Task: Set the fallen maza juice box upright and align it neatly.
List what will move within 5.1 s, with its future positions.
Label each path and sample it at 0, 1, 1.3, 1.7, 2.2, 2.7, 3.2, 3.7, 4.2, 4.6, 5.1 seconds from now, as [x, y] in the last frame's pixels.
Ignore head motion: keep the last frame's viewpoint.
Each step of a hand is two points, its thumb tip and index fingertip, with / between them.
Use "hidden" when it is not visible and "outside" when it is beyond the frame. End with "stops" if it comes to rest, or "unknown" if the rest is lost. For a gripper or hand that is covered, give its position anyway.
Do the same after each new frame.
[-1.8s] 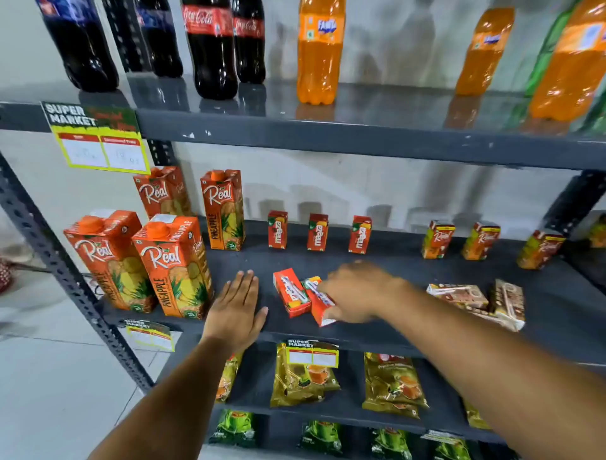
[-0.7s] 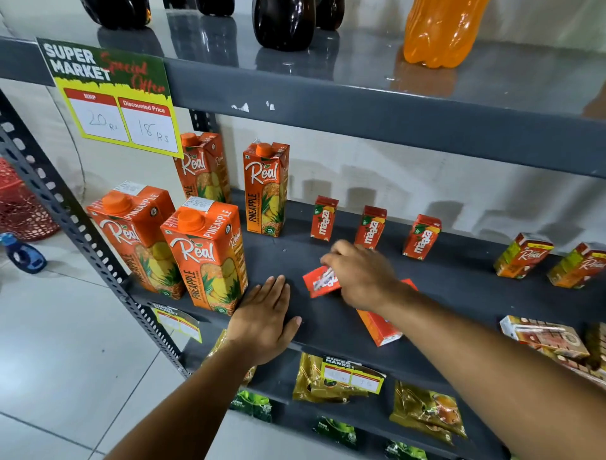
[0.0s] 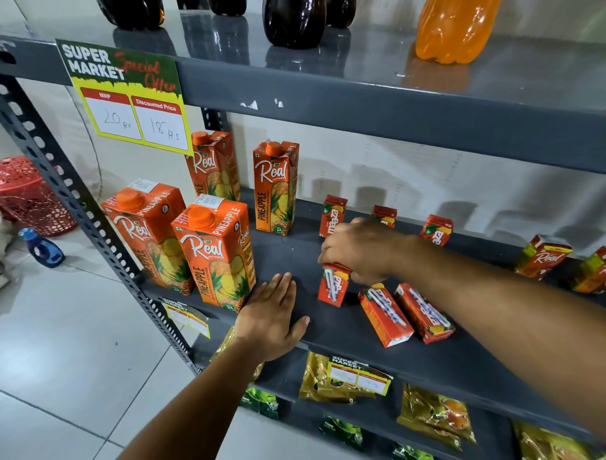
small red Maaza juice box: [385, 316] [380, 310] [382, 300] [371, 290] [369, 286] [371, 286] [400, 267] [376, 286] stops
right hand: [344, 273]/[316, 254] [367, 328]/[398, 314] [399, 316]/[401, 293] [387, 277]/[380, 276] [384, 279]/[360, 255] [367, 294]/[366, 258] [386, 291]/[395, 273] [362, 311]/[380, 272] [381, 282]/[370, 253] [358, 266]/[399, 275] [406, 319]/[427, 300]

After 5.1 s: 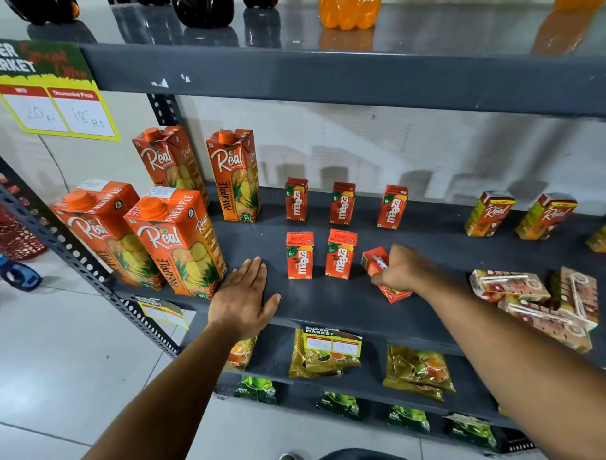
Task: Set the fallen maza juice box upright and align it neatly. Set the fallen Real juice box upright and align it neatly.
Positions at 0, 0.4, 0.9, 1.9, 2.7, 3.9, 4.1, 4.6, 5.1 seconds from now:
small red Maaza juice box: [384, 274] [387, 262] [383, 257] [387, 259] stops
small orange Real juice box: [576, 297] [576, 297] hidden hidden outside outside outside outside outside
left hand: [276, 292]/[260, 263] [276, 292]/[261, 262] [276, 292]/[260, 261] [331, 335]/[323, 302] [483, 321]/[459, 287] [492, 324]/[459, 287] [495, 325]/[459, 287] [484, 321]/[458, 287] [486, 321]/[459, 287]
right hand: [371, 283]/[390, 264] [399, 253]/[387, 258] [384, 257]/[392, 236] [395, 209]/[430, 233] outside/[555, 282] [604, 288]/outside outside outside outside/[588, 259]

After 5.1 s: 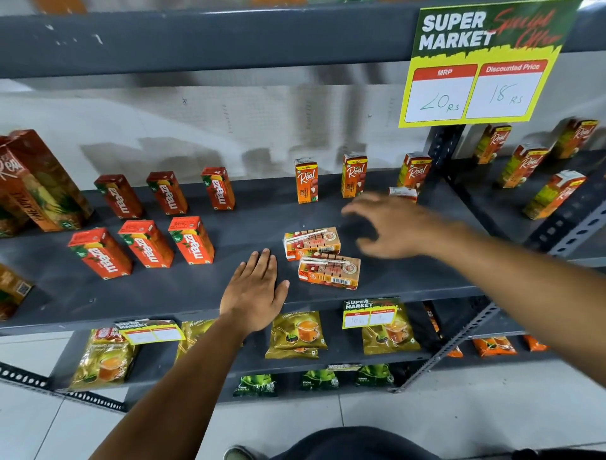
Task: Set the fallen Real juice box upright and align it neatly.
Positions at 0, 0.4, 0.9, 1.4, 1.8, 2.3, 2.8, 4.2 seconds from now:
small orange Real juice box: [329, 270] [331, 267] [370, 222] [361, 225] [360, 229] [362, 222] stops
small orange Real juice box: [312, 242] [312, 242] [312, 242] [312, 242] [312, 242] [301, 246] [301, 224] [302, 225]
left hand: [285, 278]/[272, 253] [286, 279]/[272, 253] [285, 278]/[273, 252] [281, 279]/[267, 253] [285, 279]/[272, 252] [285, 279]/[271, 253] [285, 280]/[272, 253] [280, 222]/[278, 225]
right hand: [358, 246]/[342, 206] [333, 281]/[339, 257] [349, 233]/[379, 221] [359, 219]/[364, 202] [371, 210]/[352, 209] [307, 261]/[290, 231] [299, 229]/[298, 199] [436, 176]/[432, 189]

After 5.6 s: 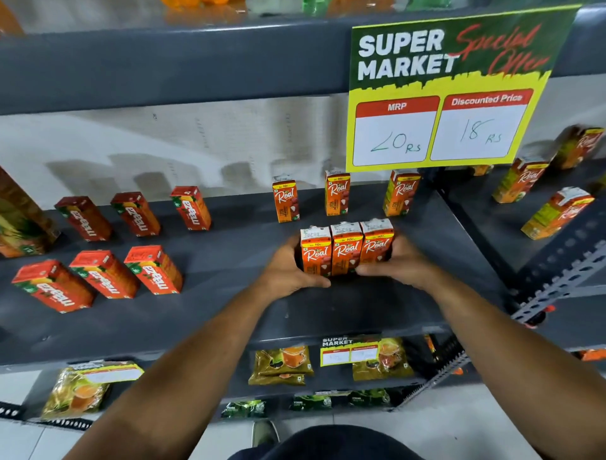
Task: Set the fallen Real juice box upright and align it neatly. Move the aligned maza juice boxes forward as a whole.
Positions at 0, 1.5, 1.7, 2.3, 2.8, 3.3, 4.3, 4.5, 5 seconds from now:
small red Maaza juice box: [54, 286] [54, 286] [54, 286] [54, 286] [54, 286] [54, 286] [54, 286] [65, 286] [85, 275]
small red Maaza juice box: [154, 269] [154, 269] [154, 269] [154, 269] [154, 269] [154, 269] [154, 269] [159, 270] [135, 268]
small orange Real juice box: [376, 243] [417, 288] [417, 290] [415, 287] [411, 284] [409, 287] [409, 287] hidden hidden
small orange Real juice box: [346, 248] [382, 291] [381, 292] [382, 292] [379, 290] [380, 293] [380, 293] hidden hidden
small orange Real juice box: [316, 251] [347, 293] [347, 294] [347, 293] [345, 292] [347, 297] [347, 297] [347, 297] hidden
left hand: [328, 289]/[314, 245] [376, 325]/[354, 297] [373, 326]/[355, 297] [375, 328]/[356, 298] [374, 325]/[353, 291] [360, 345]/[319, 271] [62, 325]/[47, 292] [82, 320]/[76, 294] [98, 302]/[95, 269]
right hand: [353, 267]/[360, 237] [393, 324]/[392, 286] [394, 324]/[391, 286] [396, 325]/[394, 288] [394, 327]/[392, 286] [417, 338]/[431, 249] [173, 300]/[188, 249] [150, 301]/[162, 277] [116, 297]/[141, 272]

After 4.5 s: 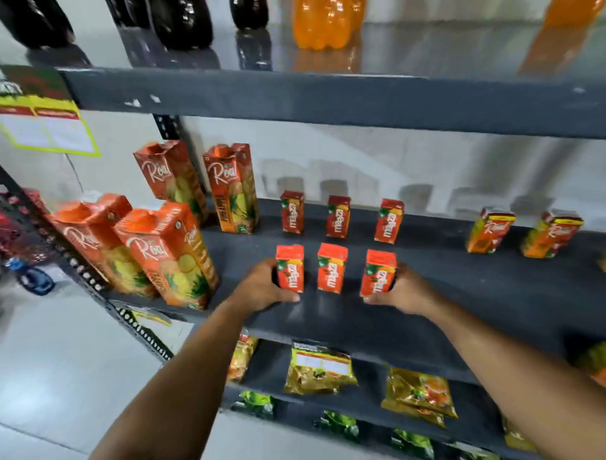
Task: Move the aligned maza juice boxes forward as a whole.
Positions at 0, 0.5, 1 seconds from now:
small red Maaza juice box: [290, 268] [306, 262] [306, 262]
small red Maaza juice box: [378, 274] [359, 267] [358, 269]
left hand: [299, 302]/[293, 277] [319, 290]/[310, 258] [322, 289]/[307, 256]
right hand: [363, 301]/[369, 280] [337, 290]/[349, 271] [334, 296]/[345, 273]

